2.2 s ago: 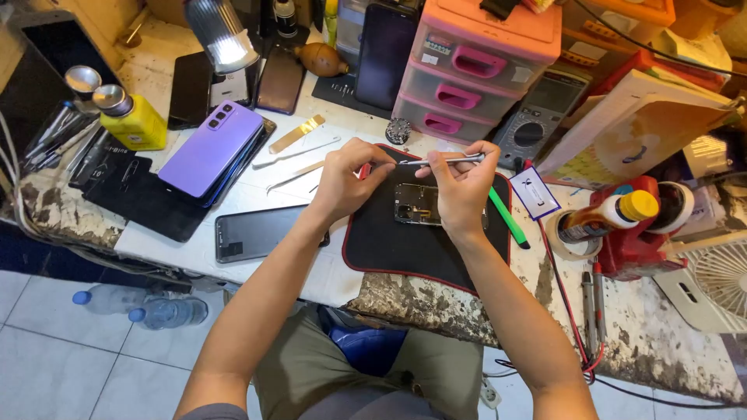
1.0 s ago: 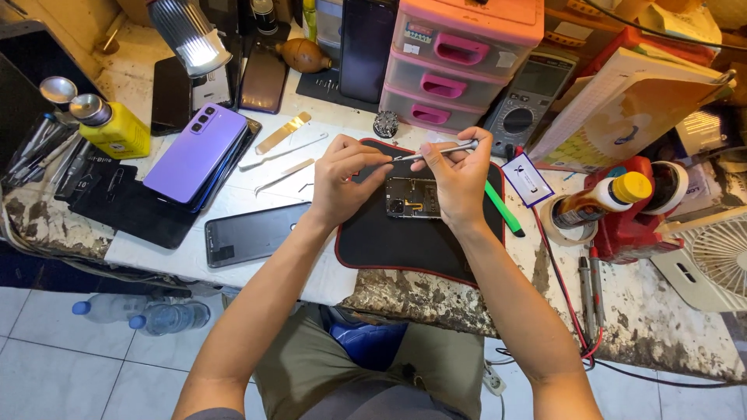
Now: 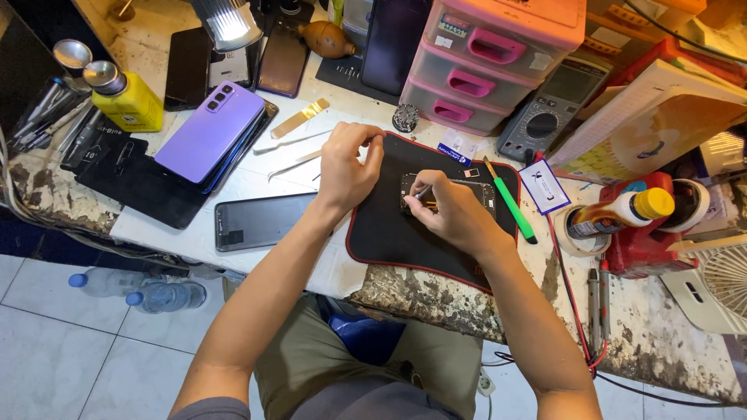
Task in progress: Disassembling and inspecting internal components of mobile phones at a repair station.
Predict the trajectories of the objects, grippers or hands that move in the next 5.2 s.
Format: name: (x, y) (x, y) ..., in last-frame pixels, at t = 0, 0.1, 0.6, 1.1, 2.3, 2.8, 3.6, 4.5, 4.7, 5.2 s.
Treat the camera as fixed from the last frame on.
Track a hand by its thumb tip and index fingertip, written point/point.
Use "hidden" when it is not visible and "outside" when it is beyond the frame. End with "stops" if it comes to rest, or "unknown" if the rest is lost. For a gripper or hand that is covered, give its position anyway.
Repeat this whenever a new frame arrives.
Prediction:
thin silver metal repair tool: (421, 192) (421, 194) hidden hidden (450, 173) (374, 138) (373, 151) stops
black smartphone body: (447, 195) (447, 195) (447, 195) (447, 195) (447, 195) (445, 197) (442, 223) (436, 195) (433, 192) (428, 193)
dark gray phone back cover: (271, 222) (271, 222) (271, 222) (271, 222) (271, 222) (271, 222) (275, 223) (340, 198) (362, 193) (386, 190)
left hand: (376, 138)/(385, 137) (376, 138)/(385, 138) (388, 207)/(412, 140) (404, 220)/(416, 138) (414, 192)/(418, 181) (349, 144)/(350, 142) (269, 217)/(269, 194) (332, 193)/(340, 182) (351, 195)/(356, 156) (379, 180)/(390, 149)
right hand: (410, 202)/(418, 185) (409, 202)/(415, 187) (400, 201)/(408, 184) (397, 210)/(412, 185) (429, 173)/(452, 158) (451, 222)/(449, 173) (432, 245)/(455, 198) (433, 195)/(432, 173) stops

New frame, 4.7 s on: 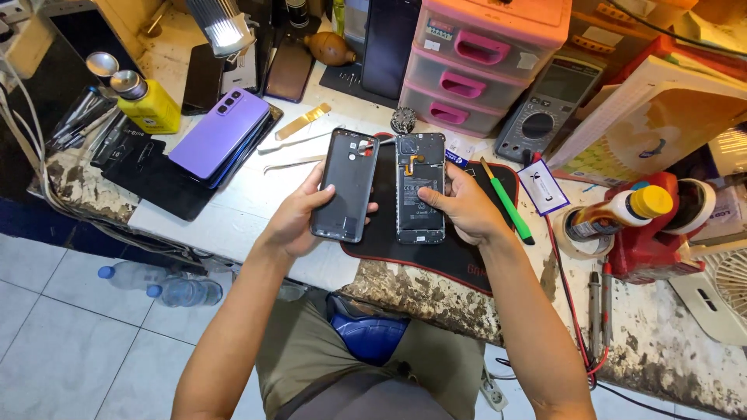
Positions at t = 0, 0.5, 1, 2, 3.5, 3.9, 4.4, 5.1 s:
black smartphone body: (420, 188) (415, 189) (409, 190) (415, 218) stops
dark gray phone back cover: (345, 186) (370, 183) (380, 184) (386, 193) (403, 167) (398, 168) (403, 186) (406, 186)
left hand: (335, 187)/(342, 151) (361, 173)/(376, 145) (382, 181)/(391, 178) (387, 184)/(380, 164) (408, 147)/(411, 143) (403, 142)/(410, 144) (410, 191)/(394, 150) (415, 189)/(396, 157)
right hand: (415, 188)/(416, 166) (418, 188)/(416, 169) (410, 190)/(408, 175) (434, 223)/(443, 208) (424, 189)/(426, 186) (425, 183)/(423, 175) (436, 190)/(446, 170) (443, 186)/(448, 168)

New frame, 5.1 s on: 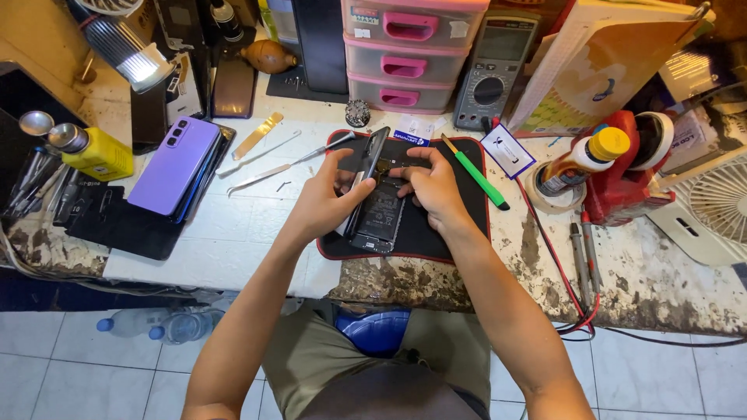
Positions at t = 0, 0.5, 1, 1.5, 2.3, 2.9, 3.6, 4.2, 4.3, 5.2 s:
dark gray phone back cover: (363, 183) (359, 182) (371, 194) (379, 199) (379, 199) (380, 198) (380, 199) (380, 198) (380, 199) (374, 201)
left hand: (374, 183)/(352, 155) (373, 180)/(348, 164) (391, 198)/(365, 174) (400, 204)/(372, 188) (402, 200)/(373, 186) (402, 199)/(375, 185) (401, 199)/(375, 183) (403, 201)/(375, 187) (406, 201)/(375, 188) (344, 206)/(352, 193)
right hand: (406, 173)/(409, 153) (411, 169)/(411, 155) (415, 162)/(408, 157) (418, 157)/(407, 156) (417, 159)/(406, 155) (417, 158)/(404, 155) (414, 157)/(401, 146) (416, 171)/(418, 156) (415, 173)/(416, 159) (396, 198)/(415, 183)

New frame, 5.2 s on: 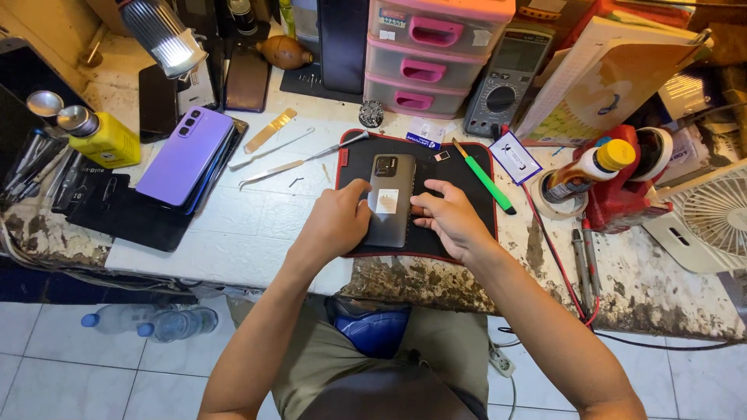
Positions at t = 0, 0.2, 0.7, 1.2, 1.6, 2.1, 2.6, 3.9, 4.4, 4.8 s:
black smartphone body: (389, 201) (388, 200) (400, 188) (418, 179) (401, 156) (402, 157) (371, 188) (368, 208) (386, 222) (379, 218)
dark gray phone back cover: (389, 201) (388, 200) (400, 188) (418, 179) (401, 156) (402, 157) (370, 188) (368, 208) (386, 222) (379, 218)
left hand: (361, 204)/(367, 192) (359, 208)/(367, 191) (378, 197)/(375, 194) (416, 189)/(416, 210) (398, 171)/(405, 185) (395, 168)/(401, 187) (319, 143)/(349, 151) (334, 150)/(353, 164) (375, 153)/(386, 179) (364, 148)/(380, 175)
right hand: (411, 198)/(427, 185) (386, 200)/(403, 185) (393, 201)/(410, 168) (422, 186)/(414, 153) (414, 188)/(406, 213) (402, 197)/(408, 226) (369, 237)/(388, 264) (410, 209)/(422, 236) (402, 152)/(417, 185) (394, 159)/(414, 195)

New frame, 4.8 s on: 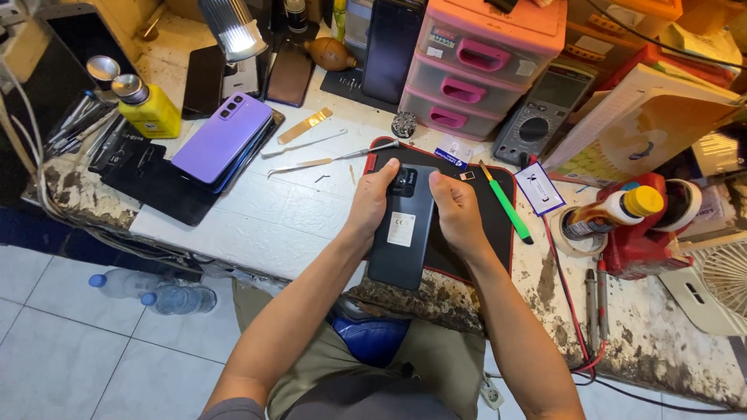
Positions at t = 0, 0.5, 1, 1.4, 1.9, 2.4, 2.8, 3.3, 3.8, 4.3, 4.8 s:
black smartphone body: (403, 226) (400, 218) (392, 204) (391, 204) (401, 193) (400, 193) (403, 197) (410, 211) (420, 218) (423, 217) (417, 200)
dark gray phone back cover: (403, 226) (400, 218) (392, 204) (391, 204) (398, 194) hidden hidden hidden hidden hidden hidden
left hand: (400, 157)/(410, 185) (390, 157)/(400, 182) (369, 151)/(383, 172) (364, 153)/(379, 171) (357, 145)/(374, 141) (365, 152)/(376, 152) (379, 155)/(387, 155) (389, 158)/(393, 162) (403, 162)/(404, 163) (408, 163)/(409, 162) (396, 153)/(404, 151)
right hand: (427, 172)/(441, 209) (419, 177)/(427, 218) (412, 206)/(414, 242) (413, 222)/(418, 255) (448, 217)/(432, 197) (418, 213)/(420, 199) (410, 193)/(410, 183) (421, 188)/(409, 184) (433, 191)/(422, 189) (436, 189)/(422, 186) (433, 190)/(424, 175)

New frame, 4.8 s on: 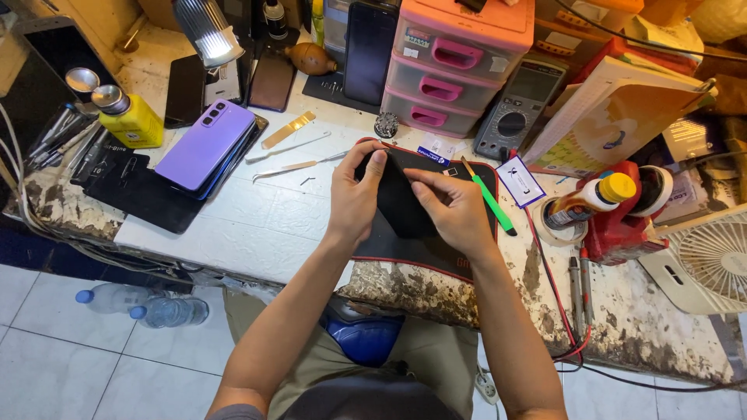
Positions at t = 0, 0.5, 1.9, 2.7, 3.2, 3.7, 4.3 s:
left hand: (378, 151)/(385, 149) (364, 149)/(372, 144) (360, 150)/(374, 138) stops
right hand: (415, 185)/(406, 171) (411, 189)/(406, 177) (423, 187)/(422, 165) (420, 188)/(419, 167) (421, 188)/(420, 165) (422, 192)/(419, 163) (421, 188)/(423, 171)

